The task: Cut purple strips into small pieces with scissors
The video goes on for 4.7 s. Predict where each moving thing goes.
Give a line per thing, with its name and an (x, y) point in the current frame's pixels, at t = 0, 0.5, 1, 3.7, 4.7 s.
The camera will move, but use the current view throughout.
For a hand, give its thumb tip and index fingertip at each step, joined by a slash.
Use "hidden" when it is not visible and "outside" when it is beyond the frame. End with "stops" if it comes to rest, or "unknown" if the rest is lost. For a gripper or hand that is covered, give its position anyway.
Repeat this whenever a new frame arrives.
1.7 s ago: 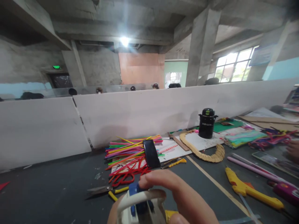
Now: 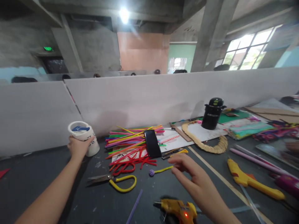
purple strip: (135, 206) (135, 206) (137, 202) outside (111, 198)
left hand: (87, 135)/(77, 132) (96, 146)/(80, 137) (132, 210)/(135, 213) outside (116, 202)/(117, 211)
right hand: (174, 168)/(169, 166) (161, 170)/(161, 168) (169, 183)/(171, 185) (124, 174)/(124, 166) (134, 161)/(134, 155)

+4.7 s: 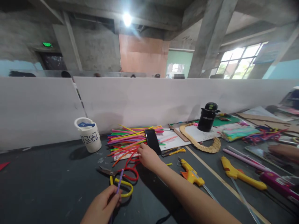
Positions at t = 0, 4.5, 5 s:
right hand: (136, 157)/(136, 152) (164, 175)/(164, 176) (163, 178)/(159, 176)

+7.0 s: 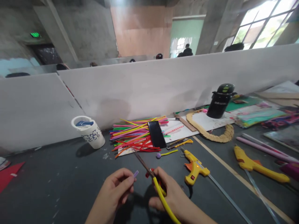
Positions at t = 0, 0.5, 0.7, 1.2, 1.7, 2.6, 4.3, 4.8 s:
scissors with yellow and red handles: (155, 179) (150, 190) (151, 190) (151, 191) (151, 191) (151, 190) (143, 186) (143, 169)
purple strip: (135, 175) (133, 169) (135, 170) (137, 171) (137, 169) (138, 169) hidden (138, 181)
left hand: (136, 177)/(134, 182) (132, 170)/(131, 175) (134, 172)/(133, 177) (134, 173)/(135, 176) (135, 172)/(135, 175) (134, 172)/(135, 174) (132, 177)/(130, 183) (138, 179)/(138, 188)
right hand: (147, 205)/(153, 185) (148, 214)/(148, 204) (151, 209)/(152, 208) (146, 212)/(152, 209) (143, 209)/(155, 207) (145, 208)/(151, 206) (139, 199)/(145, 199) (139, 182)/(140, 174)

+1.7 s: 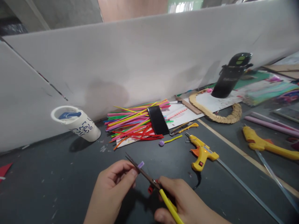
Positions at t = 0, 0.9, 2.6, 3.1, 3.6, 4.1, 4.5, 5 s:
scissors with yellow and red handles: (159, 189) (159, 189) (148, 180) (146, 163) (147, 155) (144, 174) (146, 176) (147, 175)
purple strip: (140, 166) (140, 165) hidden (141, 176) (135, 164) (126, 156) (129, 158) (132, 158)
left hand: (137, 170)/(138, 174) (137, 170)/(138, 171) (134, 172)/(133, 178) (141, 174)/(143, 183) (134, 164)/(133, 168) (124, 158)/(125, 160) (127, 161)/(128, 164) (129, 161)/(130, 167)
right hand: (151, 217)/(164, 205) (154, 219)/(159, 203) (144, 195)/(151, 194) (143, 178)/(143, 168) (140, 165)/(147, 162) (135, 197)/(147, 186) (137, 197)/(148, 188) (139, 197)/(151, 188)

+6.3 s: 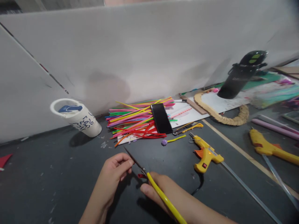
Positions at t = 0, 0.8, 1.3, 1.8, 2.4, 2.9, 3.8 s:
scissors with yellow and red handles: (149, 177) (161, 162) (155, 171) (151, 178) stops
purple strip: hidden (148, 171) (131, 159) (132, 158) (131, 156) (133, 158) hidden
left hand: (134, 159)/(133, 166) (150, 171)/(150, 177) (132, 158)/(131, 161) (132, 160)/(131, 164) (132, 159)/(130, 165) (132, 161)/(131, 167) (134, 160)/(132, 169)
right hand: (141, 187)/(149, 191) (151, 168)/(155, 171) (146, 193)/(154, 182) (143, 198)/(154, 190) (145, 192)/(156, 192) (145, 197)/(155, 192) (144, 186)/(153, 198)

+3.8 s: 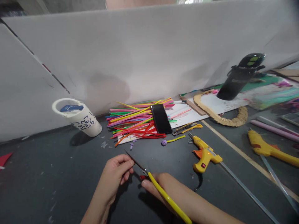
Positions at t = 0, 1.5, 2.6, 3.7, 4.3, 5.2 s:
scissors with yellow and red handles: (149, 176) (152, 178) (150, 178) (162, 160) (160, 160) (154, 183)
purple strip: hidden (130, 156) (134, 160) (151, 176) (142, 194) (125, 177)
left hand: (134, 159)/(132, 168) (130, 160)/(129, 163) (134, 162)/(132, 169) (152, 175)/(151, 177) (154, 176)/(151, 178) (125, 176)/(126, 183)
right hand: (143, 185)/(153, 196) (143, 203)/(151, 189) (144, 195)/(153, 195) (156, 174)/(153, 172) (155, 173)/(156, 176) (148, 209)/(154, 195)

